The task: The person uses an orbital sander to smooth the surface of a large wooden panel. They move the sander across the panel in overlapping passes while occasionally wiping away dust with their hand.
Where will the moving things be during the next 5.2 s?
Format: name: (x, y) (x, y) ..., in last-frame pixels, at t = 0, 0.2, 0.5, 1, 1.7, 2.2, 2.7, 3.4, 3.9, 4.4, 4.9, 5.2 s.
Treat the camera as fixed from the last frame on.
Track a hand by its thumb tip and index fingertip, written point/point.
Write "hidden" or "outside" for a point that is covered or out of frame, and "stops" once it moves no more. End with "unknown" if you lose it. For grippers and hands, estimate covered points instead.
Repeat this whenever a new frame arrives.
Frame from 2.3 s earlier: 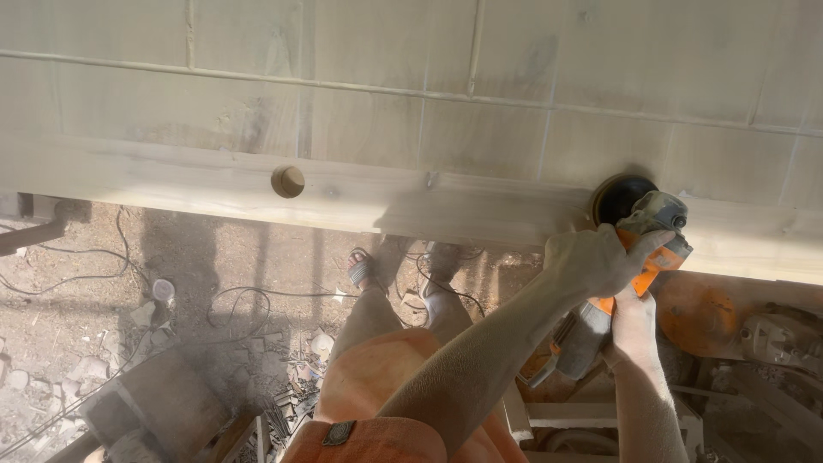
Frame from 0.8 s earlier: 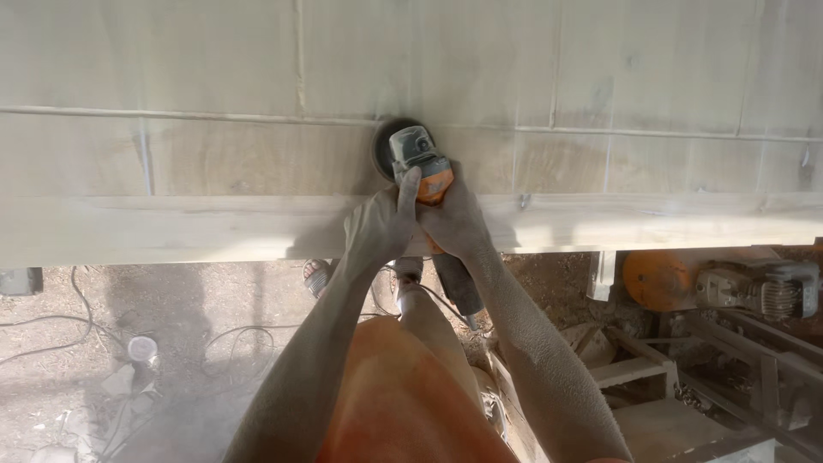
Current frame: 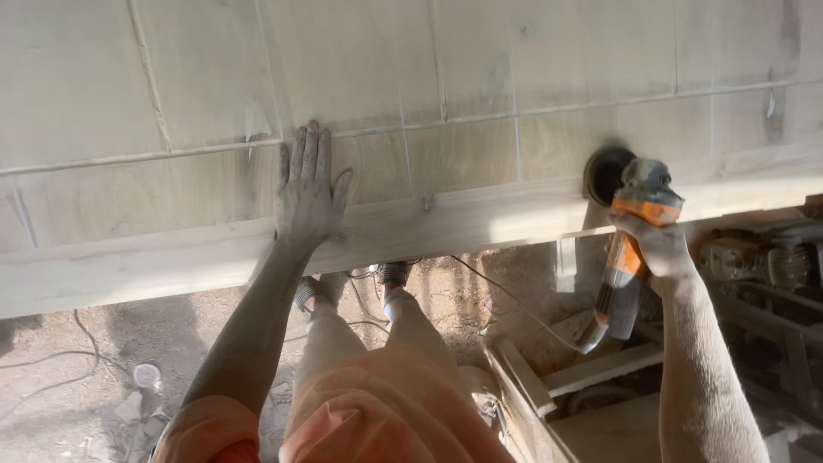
orange and grey electric sander: (639, 215) (648, 230) (610, 242) (428, 273) (443, 289) (605, 256) (654, 230) (591, 178) (552, 199) (554, 201) (612, 187) (684, 194)
left hand: (359, 177)/(330, 136) (483, 197)/(475, 157) (480, 235)/(482, 195) (318, 299)/(311, 255) (84, 221)/(35, 204) (403, 220)/(415, 181) (552, 170)/(571, 135) (432, 193)/(447, 152) (432, 169)/(434, 124) (416, 148)/(407, 105) (432, 146)/(423, 101) (502, 195)/(524, 161)
right hand: (614, 227)/(614, 221) (621, 234)/(625, 231) (584, 252)/(586, 247) (402, 301)/(419, 274) (421, 305)/(431, 299) (575, 262)/(584, 261) (623, 230)/(629, 226) (553, 188)/(568, 187) (524, 215)/(538, 205) (524, 212)/(537, 195) (582, 204)/(591, 196) (652, 194)/(660, 191)

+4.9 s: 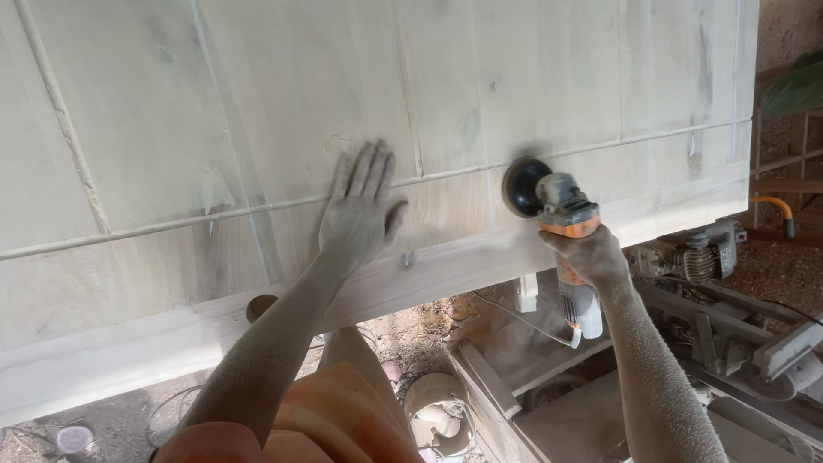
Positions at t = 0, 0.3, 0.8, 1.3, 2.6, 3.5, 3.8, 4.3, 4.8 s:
orange and grey electric sander: (570, 228) (630, 233) (641, 246) (567, 227) (524, 255) (631, 231) (649, 258) (634, 264) (551, 244)
left hand: (405, 202)/(393, 155) (475, 244)/(492, 208) (535, 229)/(554, 196) (347, 236)/(353, 194) (278, 177)/(243, 134) (350, 204)/(322, 154) (526, 240)/(537, 200) (512, 252)/(528, 213) (416, 264)/(430, 220)
right hand: (545, 244)/(551, 234) (603, 234)/(609, 228) (612, 245)/(619, 239) (539, 234)/(551, 226) (530, 283)/(517, 254) (602, 240)/(609, 226) (624, 261)/(630, 250) (612, 267)/(616, 261) (525, 263)/(532, 255)

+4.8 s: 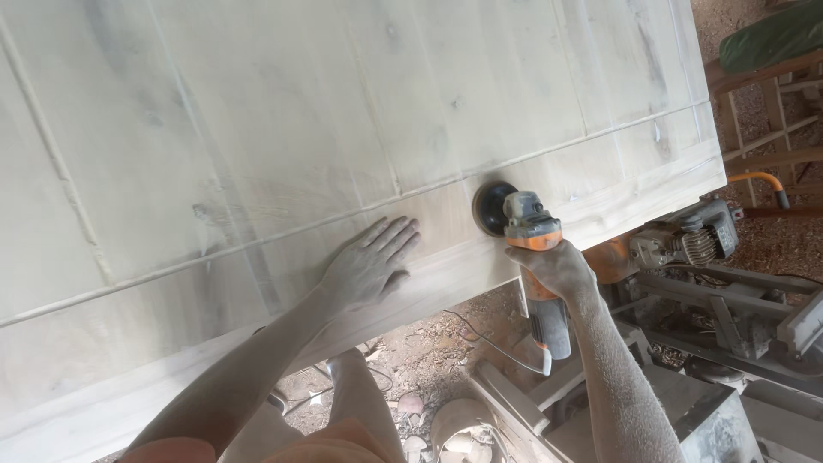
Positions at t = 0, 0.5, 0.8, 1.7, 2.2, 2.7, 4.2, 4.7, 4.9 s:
orange and grey electric sander: (534, 240) (376, 290) (245, 331) (427, 291) (497, 290) (363, 310) (355, 268) (347, 220) (348, 282)
left hand: (405, 276)/(413, 232) (138, 350)/(109, 304) outside (259, 330)/(244, 284) (325, 309)/(315, 266) (351, 336)/(367, 320) (339, 292)/(369, 297) (330, 242)/(362, 238) (332, 298)/(383, 290)
right hand: (513, 262)/(518, 254) (352, 316)/(378, 302) (218, 367)/(252, 340) (404, 311)/(425, 296) (484, 316)/(475, 300) (365, 336)/(378, 287) (362, 313)/(367, 257) (344, 265)/(364, 243) (352, 302)/(364, 264)

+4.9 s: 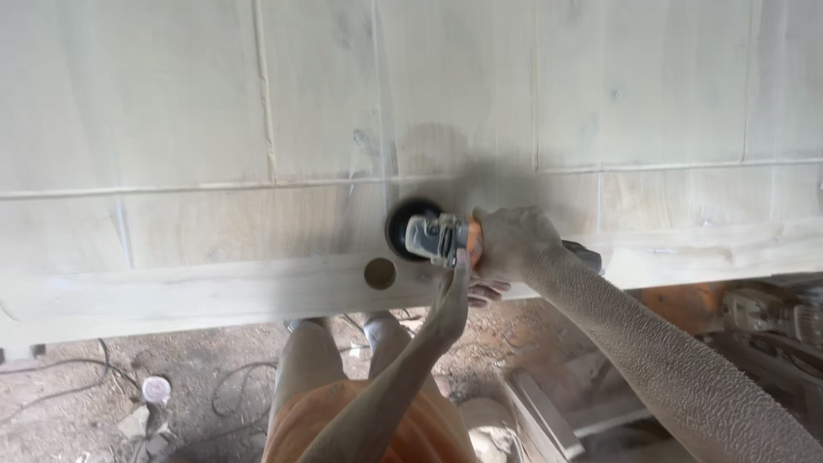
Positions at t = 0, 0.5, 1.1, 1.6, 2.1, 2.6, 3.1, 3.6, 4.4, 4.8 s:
orange and grey electric sander: (468, 240) (554, 239) (596, 277) (488, 271) (455, 249) (456, 257) (506, 228) (621, 276) (378, 287) (151, 308)
left hand: (459, 248)/(493, 258) (405, 294)/(415, 250) (447, 266)/(465, 227) (343, 296)/(350, 247) (259, 276)/(240, 230) (257, 280)/(238, 235) (357, 287)/(361, 238) (481, 278)/(491, 235) (320, 321)/(339, 317) (110, 299)/(173, 309)
right hand: (469, 259)/(486, 228) (543, 266)/(559, 243) (568, 298)/(578, 288) (472, 305)/(489, 280) (445, 287)/(458, 243) (451, 285)/(462, 245) (488, 260)/(512, 237) (589, 289)/(602, 275) (350, 312)/(385, 301) (112, 349)/(156, 318)

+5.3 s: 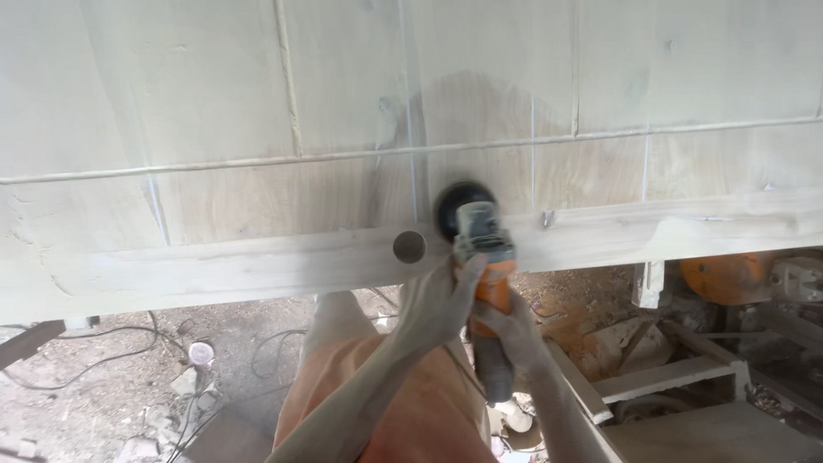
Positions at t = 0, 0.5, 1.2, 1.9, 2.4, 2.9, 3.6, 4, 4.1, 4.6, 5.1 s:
orange and grey electric sander: (485, 268) (422, 255) (464, 216) (321, 261) (478, 212) (689, 241) (397, 252) (399, 255) (462, 255) (371, 223) (31, 252)
left hand: (476, 257)/(468, 268) (405, 244)/(392, 241) (444, 197)/(440, 228) (282, 249)/(300, 252) (460, 198)/(449, 207) (523, 223)/(502, 176) (216, 207)/(171, 174) (110, 192)/(55, 179) (152, 196)/(86, 186) (100, 206)/(56, 195) outside
right hand: (472, 307)/(469, 291) (397, 286)/(393, 285) (456, 263)/(447, 249) (309, 312)/(309, 295) (445, 225)/(483, 172) (648, 243)/(659, 229) (373, 274)/(420, 232) (372, 273)/(390, 250) (432, 263)/(438, 247) (349, 246)/(372, 210) (9, 275)/(44, 219)

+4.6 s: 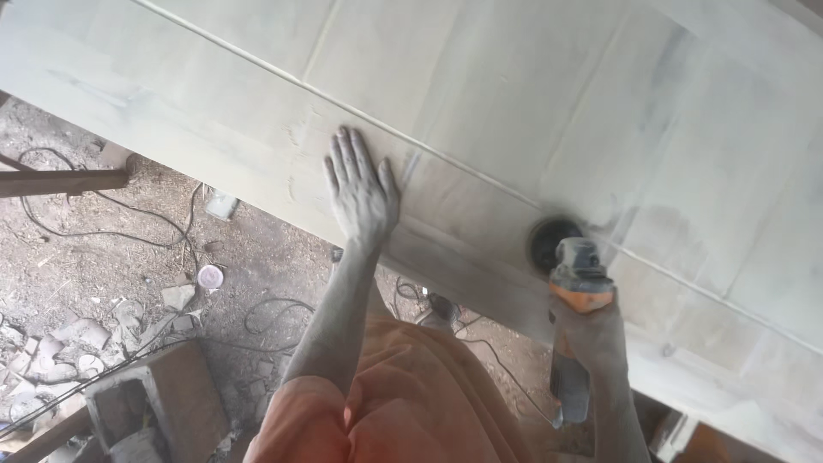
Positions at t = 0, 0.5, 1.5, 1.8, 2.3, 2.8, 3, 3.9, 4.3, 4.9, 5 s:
orange and grey electric sander: (579, 296) (331, 172) (508, 299) (422, 234) (215, 110) (34, 12) (17, 25) (377, 246) (141, 104) (11, 2) outside
left hand: (382, 164)/(350, 136) (145, 22)/(109, 4) (356, 183)/(331, 145) (278, 138)/(268, 95) (9, 6)/outside outside/(59, 62) outside/(60, 66) (343, 222)/(358, 246) (62, 60)/(130, 122) outside/(41, 46) outside/(46, 44)
right hand: (553, 303)/(577, 285) (305, 179)/(351, 153) (477, 302)/(512, 285) (391, 237)/(436, 218) (179, 125)/(235, 104) (0, 26)/(77, 18) (2, 49)/(74, 35) (368, 252)/(383, 258) (152, 127)/(166, 123) (12, 18)/(33, 13) (20, 13)/(43, 11)

